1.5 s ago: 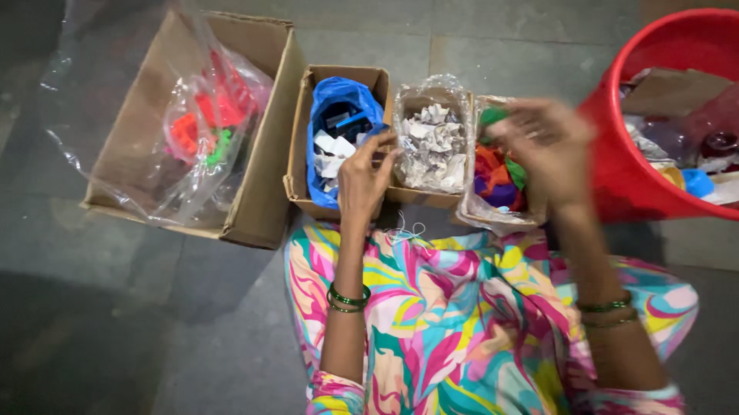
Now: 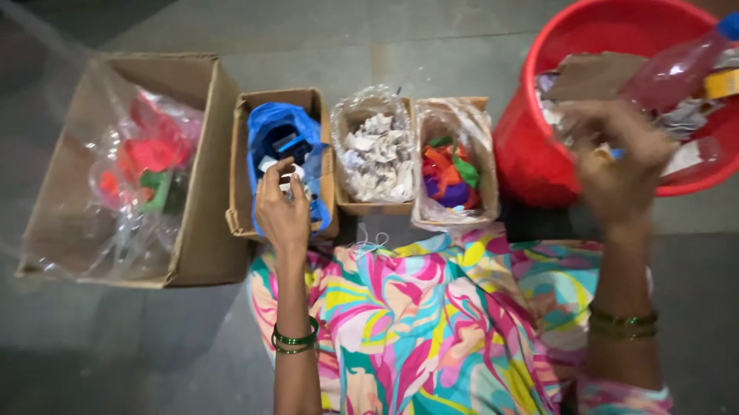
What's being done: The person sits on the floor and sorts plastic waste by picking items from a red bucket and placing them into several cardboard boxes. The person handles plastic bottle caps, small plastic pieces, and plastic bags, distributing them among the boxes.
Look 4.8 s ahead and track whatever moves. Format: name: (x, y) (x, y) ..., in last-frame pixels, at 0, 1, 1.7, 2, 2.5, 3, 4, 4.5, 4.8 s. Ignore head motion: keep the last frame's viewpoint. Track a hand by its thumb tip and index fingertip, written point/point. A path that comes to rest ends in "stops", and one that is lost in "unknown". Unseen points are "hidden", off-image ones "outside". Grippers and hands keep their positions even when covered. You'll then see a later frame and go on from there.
yellow round lid: (609, 168) (609, 168) (609, 168) (609, 168) (609, 168) (609, 168) (592, 167) (610, 162) (578, 121)
white paper scrap: hidden (570, 101) (633, 29) (502, 122) (399, 173) hidden hidden hidden hidden
left hand: (294, 175)/(287, 160) (296, 194)/(298, 174) (299, 186)/(301, 172) (312, 180)/(318, 159) (397, 185)/(403, 162) (356, 157)/(355, 140) (292, 170)/(290, 150) (294, 174)/(292, 153) (427, 199)/(423, 159)
right hand: (580, 125)/(570, 116) (574, 114)/(588, 99) (637, 31)/(669, 8) (512, 120)/(518, 107) (411, 178)/(415, 165) (402, 186)/(401, 161) (587, 165)/(594, 149) (618, 134)/(632, 135) (590, 138)/(628, 100)

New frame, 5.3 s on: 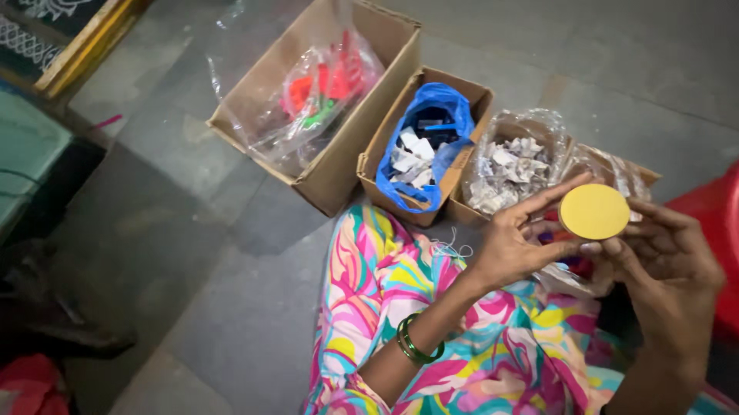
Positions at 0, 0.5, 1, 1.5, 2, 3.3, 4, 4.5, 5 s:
yellow round lid: (593, 211) (288, 117) (301, 99) stops
blue plastic cap: outside outside outside outside outside (737, 217) (720, 186) outside (476, 187)
left hand: (583, 246)/(582, 183) (315, 136)/(263, 101) (312, 115)/(305, 90) (425, 171)/(451, 149) (425, 177)/(449, 153) (431, 166)/(448, 156) (435, 170)/(448, 159) (458, 172)/(464, 161) (477, 212)/(489, 169)
right hand: (610, 239)/(635, 204) (587, 229)/(602, 192) (673, 242)/(686, 220) outside outside (718, 259)/(738, 224) (710, 220)/(705, 203) (737, 195)/outside (497, 221)/(481, 198)

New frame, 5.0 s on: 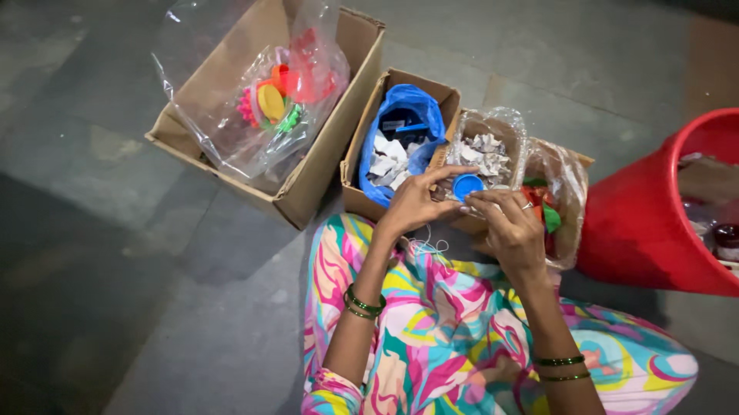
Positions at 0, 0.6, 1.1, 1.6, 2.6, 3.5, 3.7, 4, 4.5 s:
blue plastic cap: (468, 187) (381, 148) (264, 123) (241, 122) stops
small brown bottle: (725, 240) (725, 240) (725, 240) (725, 240) outside (533, 220) (504, 231) (505, 238) (471, 209)
left hand: (462, 210)/(471, 168) (398, 163)/(370, 129) (284, 139)/(267, 96) (443, 166)/(437, 144) (436, 185)/(428, 153) (486, 219)/(485, 172) (524, 247)/(525, 209) (511, 247)/(518, 218) (483, 224)/(472, 188)
right hand: (487, 217)/(473, 196) (690, 199)/(691, 197) (693, 196)/(690, 194) (686, 214)/(682, 217) (735, 229)/outside (559, 211)/(521, 214) (506, 219)/(488, 216) (513, 220)/(528, 206) (513, 228)/(524, 220)

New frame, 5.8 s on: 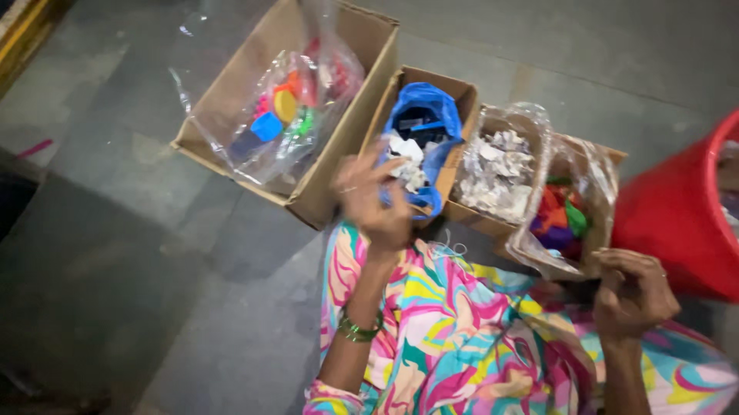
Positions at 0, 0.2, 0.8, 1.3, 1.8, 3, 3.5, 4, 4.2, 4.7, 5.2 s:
large clear plastic bag: (277, 98) (277, 98) (317, 44) (280, 72) (322, 66) (329, 91) (332, 106) (301, 80) (291, 85) stops
left hand: (389, 179)/(398, 163) (246, 141)/(232, 121) (275, 150)/(229, 90) (241, 142)/(202, 99) (292, 105)/(285, 74) (329, 144)/(284, 68) (336, 130)/(304, 101) (273, 108)/(271, 84) (372, 152)/(376, 133) (433, 168)/(411, 145) (433, 170)/(411, 153)
right hand: (616, 258)/(609, 261) (572, 198)/(567, 201) (318, 113)/(301, 113) (355, 68)/(301, 61) (339, 85)/(292, 92) (373, 73)/(354, 42) (369, 87)/(351, 58) (429, 87)/(372, 54) (543, 147)/(528, 110) (713, 216)/(709, 198) (736, 225)/(734, 211)

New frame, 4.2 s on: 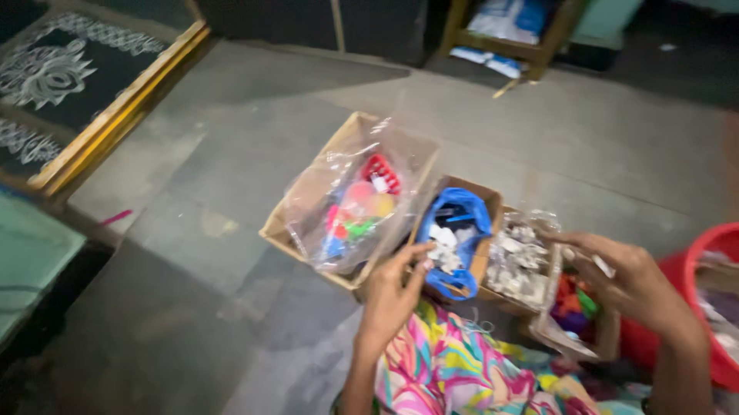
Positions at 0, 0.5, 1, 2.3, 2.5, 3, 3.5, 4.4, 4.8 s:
crumpled newspaper piece: hidden hidden hidden hidden hidden (701, 282) (733, 334) (519, 242) hidden
left hand: (426, 263)/(428, 246) (460, 259)/(439, 238) (460, 261)/(439, 245) (458, 262)/(436, 252) (453, 253)/(429, 241) (461, 268)/(442, 252) (493, 284)/(497, 273) (506, 254)/(518, 228) (470, 264)/(465, 244)
right hand: (570, 264)/(554, 233) (720, 319)/(714, 302) outside/(737, 314) (694, 303)/(712, 301) (690, 302)/(710, 294) (707, 279)/(690, 277) (732, 338)/(721, 332) (633, 395)/(633, 367) (702, 387)/(734, 358)

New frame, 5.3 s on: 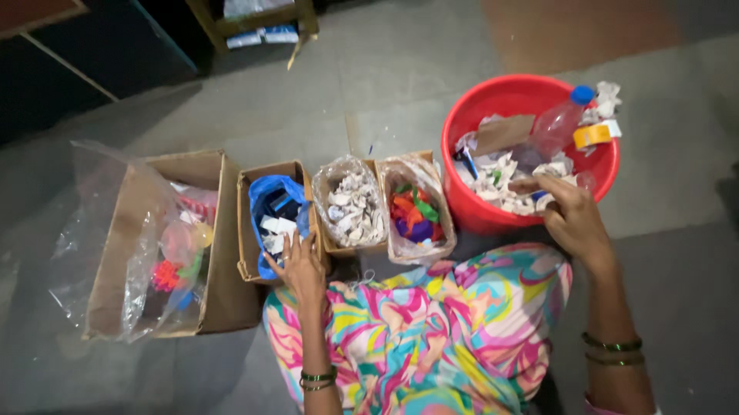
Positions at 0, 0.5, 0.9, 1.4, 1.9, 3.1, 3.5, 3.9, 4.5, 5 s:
small translucent plastic piece: hidden (465, 142) (476, 131) (374, 238) (86, 280) hidden hidden hidden hidden hidden
small crumpled paper wad: hidden hidden hidden hidden hidden hidden hidden (482, 155) (498, 128) (500, 105)
left hand: (312, 250)/(312, 233) (305, 249)/(305, 233) (309, 249)/(305, 236) (367, 259)/(359, 232) (96, 280)/(53, 272) (295, 252)/(296, 229) (299, 245)/(299, 232) (300, 242)/(300, 233) stops
right hand: (552, 212)/(517, 186) (461, 165)/(464, 158) (489, 127)/(488, 129) (388, 234)/(385, 221) (415, 208)/(412, 198) (488, 165)/(493, 152) (509, 151)/(501, 144) (484, 165)/(491, 150) (503, 125)/(496, 116) (510, 102)/(504, 104)

